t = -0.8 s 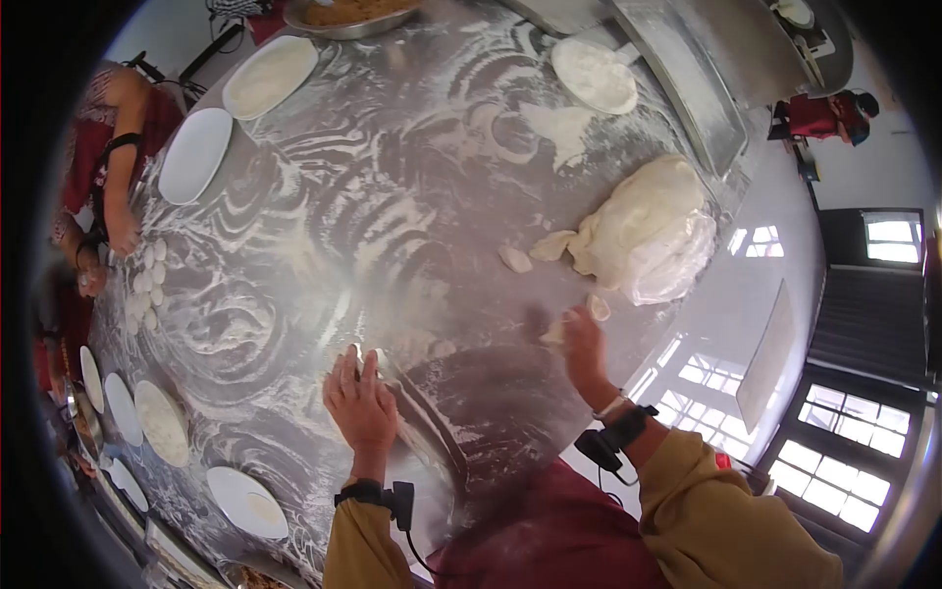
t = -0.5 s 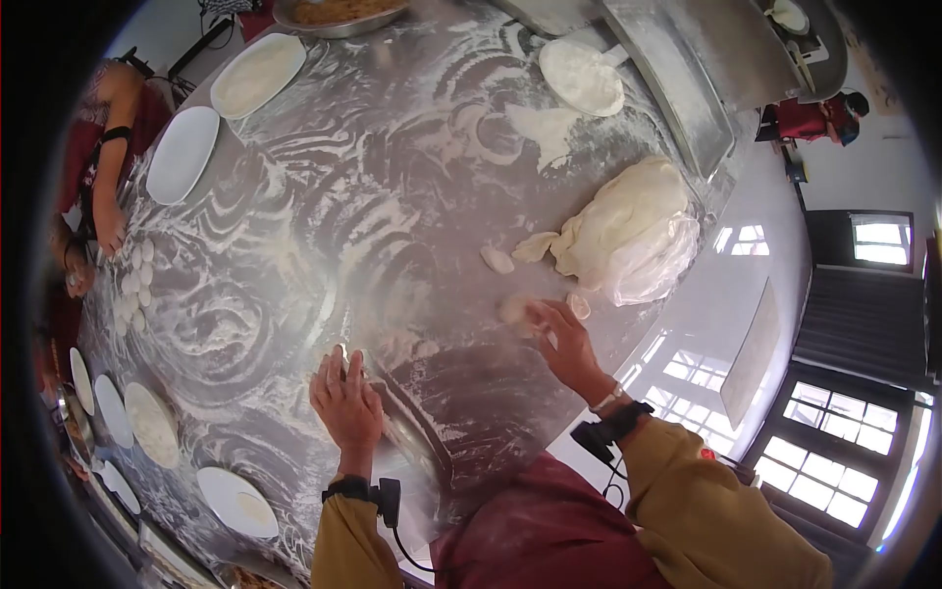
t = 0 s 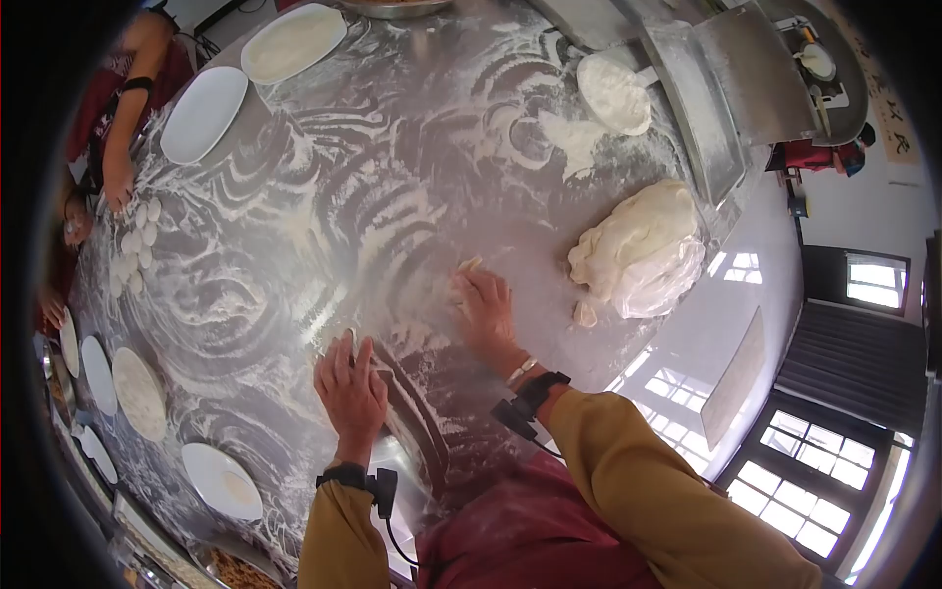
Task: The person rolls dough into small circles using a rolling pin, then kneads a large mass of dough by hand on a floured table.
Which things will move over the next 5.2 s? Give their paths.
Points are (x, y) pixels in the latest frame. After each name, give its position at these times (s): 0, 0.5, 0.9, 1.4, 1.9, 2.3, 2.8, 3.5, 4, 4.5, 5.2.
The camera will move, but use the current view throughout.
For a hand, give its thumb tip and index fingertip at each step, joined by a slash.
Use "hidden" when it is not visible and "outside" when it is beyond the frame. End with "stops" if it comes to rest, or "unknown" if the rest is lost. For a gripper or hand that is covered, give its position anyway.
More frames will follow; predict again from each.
large dough mass: (637, 250) (637, 250) (637, 250) (637, 250) (637, 250) (637, 250) (637, 250) (637, 250) (637, 250) (633, 239) (615, 245)
small dough scraps: (468, 280) (587, 320) (509, 320) (405, 317) (379, 306) (384, 347) (434, 363) (510, 347) (537, 358) (638, 294) hidden
clear plastic wrap: (659, 275) (659, 275) (659, 275) (659, 275) (659, 275) (659, 275) (659, 275) (659, 275) (659, 275) (664, 257) (673, 161)
left hand: (371, 372)/(366, 338) (371, 373)/(367, 338) (369, 374)/(365, 341) (367, 373)/(364, 340) (367, 374)/(362, 342) (367, 373)/(363, 339) (437, 380)/(408, 344) (519, 347)/(507, 337) (536, 381)/(535, 352) (644, 306)/(624, 270) (604, 258)/(578, 220)
right hand: (451, 310)/(456, 276) (580, 323)/(599, 306) (502, 325)/(508, 299) (402, 330)/(398, 304) (387, 320)/(385, 298) (400, 344)/(383, 338) (443, 377)/(438, 353) (674, 409)/(668, 398) (709, 304)/(718, 282) (726, 243)/(724, 240) (687, 228)/(670, 181)

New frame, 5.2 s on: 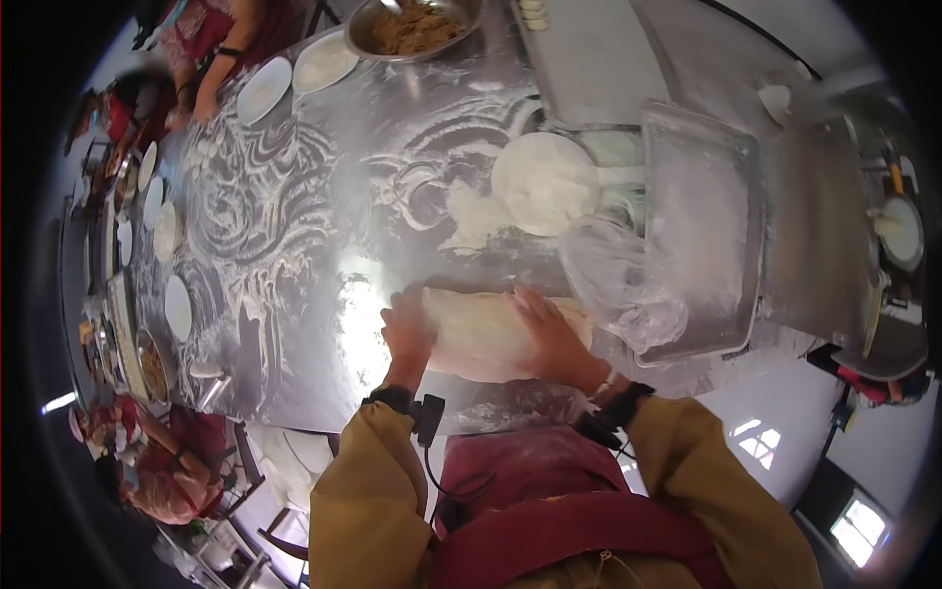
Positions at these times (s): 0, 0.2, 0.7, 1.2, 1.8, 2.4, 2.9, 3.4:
large dough mass: (497, 334) (494, 328) (491, 345) (498, 382) (496, 356) (464, 337) (368, 290) (387, 283)
left hand: (427, 331)/(418, 287) (429, 290)/(419, 285) (425, 375)/(413, 347) (439, 423)/(445, 398) (432, 384)/(432, 339) (383, 377)/(372, 334) (299, 332)/(269, 290) (322, 280)/(316, 255)
right hand: (514, 354)/(513, 296) (495, 350)/(494, 285) (499, 395)/(500, 373) (515, 447)/(502, 422) (493, 369)/(491, 333) (459, 356)/(444, 326) (329, 322)/(312, 275) (334, 276)/(330, 251)

